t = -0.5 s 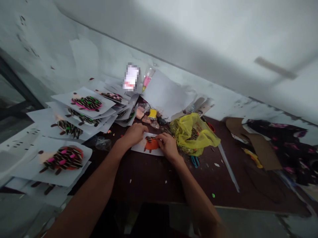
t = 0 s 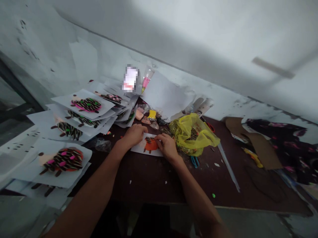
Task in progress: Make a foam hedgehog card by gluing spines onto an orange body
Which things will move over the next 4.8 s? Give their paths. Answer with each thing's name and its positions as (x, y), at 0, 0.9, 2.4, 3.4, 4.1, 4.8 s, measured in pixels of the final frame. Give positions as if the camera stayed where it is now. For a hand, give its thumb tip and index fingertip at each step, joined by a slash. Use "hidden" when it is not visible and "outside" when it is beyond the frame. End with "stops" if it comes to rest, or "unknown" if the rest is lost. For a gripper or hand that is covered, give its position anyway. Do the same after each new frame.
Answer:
left hand: (142, 132)/(147, 133) (136, 136)/(150, 135) (137, 136)/(150, 135) (139, 134)/(150, 132) (141, 131)/(146, 131) (141, 131)/(145, 131)
right hand: (157, 140)/(152, 140) (156, 139)/(152, 141) (158, 138)/(154, 136) (162, 136)/(157, 132) (162, 129)/(160, 129) (163, 128)/(162, 129)

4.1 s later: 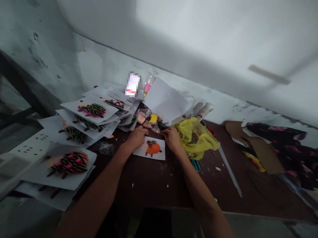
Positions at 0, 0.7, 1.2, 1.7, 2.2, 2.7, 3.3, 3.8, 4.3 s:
short brown twig: hidden hidden (166, 131) (165, 134) (164, 138) (160, 141) (154, 143) stops
right hand: (163, 133)/(161, 133) (164, 132)/(163, 133) (169, 135)/(166, 130) (168, 135)/(164, 134) (167, 138)/(164, 137) (163, 142)/(161, 143) (159, 144)/(156, 145) stops

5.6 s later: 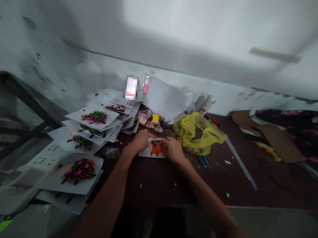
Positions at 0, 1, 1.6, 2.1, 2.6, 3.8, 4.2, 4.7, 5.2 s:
right hand: (161, 144)/(159, 145) (173, 138)/(168, 137) (165, 145)/(157, 141) (164, 144)/(157, 141) (175, 134)/(172, 133) unknown

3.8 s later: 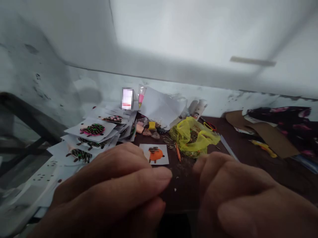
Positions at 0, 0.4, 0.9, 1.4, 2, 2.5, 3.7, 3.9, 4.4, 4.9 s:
short brown twig: hidden hidden hidden (164, 138) (157, 147) (154, 150) stops
left hand: (155, 169)/(171, 169) (151, 139)/(155, 140) (148, 143)/(151, 145) (147, 143)/(150, 145) (147, 142)/(152, 143) (145, 143)/(151, 144) (148, 150)/(150, 151) stops

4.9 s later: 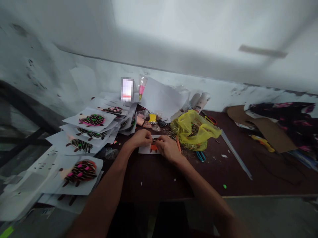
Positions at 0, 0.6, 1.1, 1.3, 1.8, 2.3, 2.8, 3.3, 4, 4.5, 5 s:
short brown twig: hidden hidden (169, 128) (167, 131) (158, 138) (156, 142) (155, 142) (155, 142) (155, 141) (155, 141) hidden
left hand: (150, 141)/(150, 142) (143, 135)/(148, 136) stops
right hand: (157, 144)/(154, 146) (171, 133)/(169, 134) (171, 131)/(168, 130) (171, 133)/(166, 131) (160, 140)/(156, 138) (157, 144)/(154, 145) (156, 144)/(154, 145) (155, 144)/(153, 146) (156, 145)/(153, 147) (156, 145)/(153, 148) (172, 136)/(170, 137)

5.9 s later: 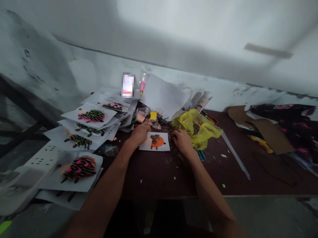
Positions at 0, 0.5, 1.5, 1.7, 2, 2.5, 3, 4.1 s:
short brown twig: hidden (173, 132) (156, 141) (155, 141) (154, 141) (154, 142) (154, 142) hidden
left hand: (146, 131)/(151, 133) (145, 131)/(150, 133) (145, 131)/(149, 131) (145, 133)/(148, 134) (150, 140)/(149, 140) (150, 141)/(150, 143) (150, 142)/(150, 143) (145, 135)/(150, 135)
right hand: (174, 137)/(172, 137) (174, 133)/(172, 132) (157, 143)/(154, 145) (157, 143)/(154, 145) (156, 144)/(153, 145) (156, 143)/(153, 146) (157, 143)/(154, 147) (175, 134)/(171, 133)

